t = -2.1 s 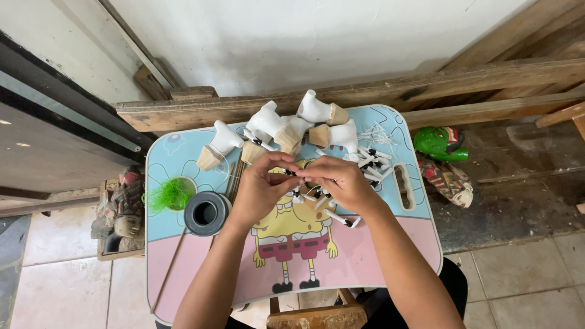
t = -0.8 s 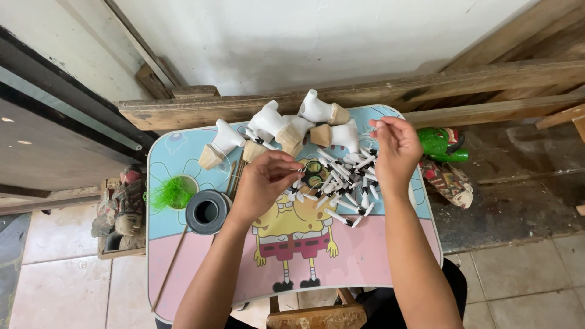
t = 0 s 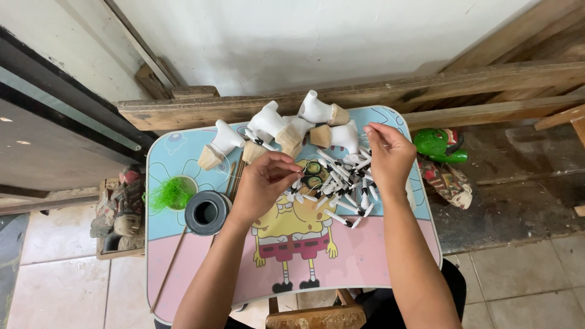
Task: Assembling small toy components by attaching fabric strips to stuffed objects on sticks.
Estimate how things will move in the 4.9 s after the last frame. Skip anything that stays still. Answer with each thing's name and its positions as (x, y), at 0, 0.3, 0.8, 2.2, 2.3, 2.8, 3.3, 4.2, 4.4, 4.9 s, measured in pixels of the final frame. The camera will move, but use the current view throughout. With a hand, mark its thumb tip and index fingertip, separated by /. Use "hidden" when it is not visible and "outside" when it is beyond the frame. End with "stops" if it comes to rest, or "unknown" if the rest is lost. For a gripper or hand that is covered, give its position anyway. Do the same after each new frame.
small black-and-white toy limb: (297, 184) (297, 184) (297, 184) (292, 178) (291, 178) (287, 179) (282, 174) (287, 176) (284, 177) hidden
short white string: (301, 171) (301, 172) (304, 172) (306, 176) (307, 175) (311, 172) (305, 168) (311, 172) (312, 168) (310, 161)
left hand: (300, 179)/(294, 162) (298, 178)/(293, 162) (301, 180)/(293, 159) (306, 179)/(307, 172) (306, 179)/(306, 175) (305, 179)/(304, 176) (298, 171)/(299, 170) (306, 177)/(302, 175) (304, 177)/(302, 175) (294, 168)/(294, 165)
right hand: (369, 131)/(370, 124) (388, 128)/(379, 117) (311, 173)/(306, 160) (311, 166)/(306, 171) (311, 165)/(307, 170) (320, 162)/(316, 168) (313, 167)/(310, 148) (318, 165)/(315, 167) (324, 161)/(323, 160) (311, 171)/(307, 150)

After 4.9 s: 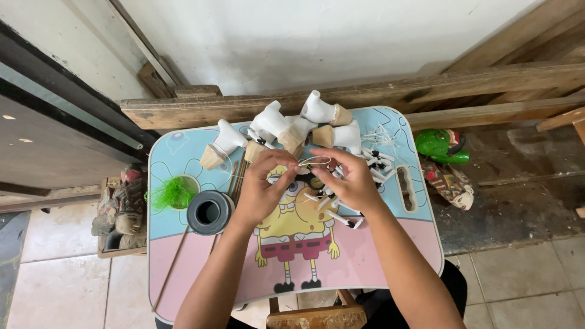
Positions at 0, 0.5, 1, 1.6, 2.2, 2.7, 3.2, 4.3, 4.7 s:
small black-and-white toy limb: hidden hidden hidden hidden hidden (287, 180) (282, 177) (300, 186) (300, 183)
short white string: (314, 162) (305, 166) (309, 164) (306, 164) (305, 165) (305, 168) (304, 167) (300, 171) (300, 170)
right hand: (314, 172)/(311, 151) (313, 172)/(309, 165) (318, 170)/(315, 165) (307, 170)/(304, 170) (309, 168)/(315, 157) (309, 173)/(306, 165) (311, 171)/(306, 167) (297, 182)/(300, 166) (302, 174)/(298, 168)

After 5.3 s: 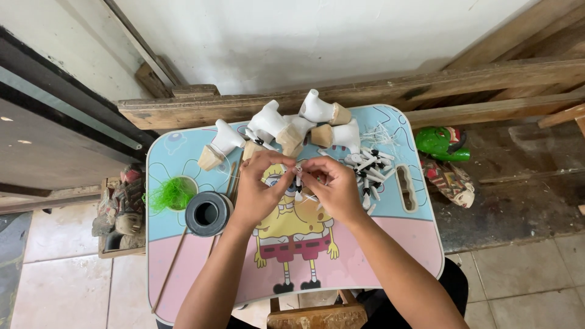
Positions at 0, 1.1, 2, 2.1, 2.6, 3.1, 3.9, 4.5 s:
small black-and-white toy limb: (299, 183) (280, 176) (309, 175) stops
right hand: (299, 176)/(302, 166) (315, 164)/(314, 152) (312, 165)/(310, 158) (311, 166)/(308, 160) (307, 167)/(306, 161) stops

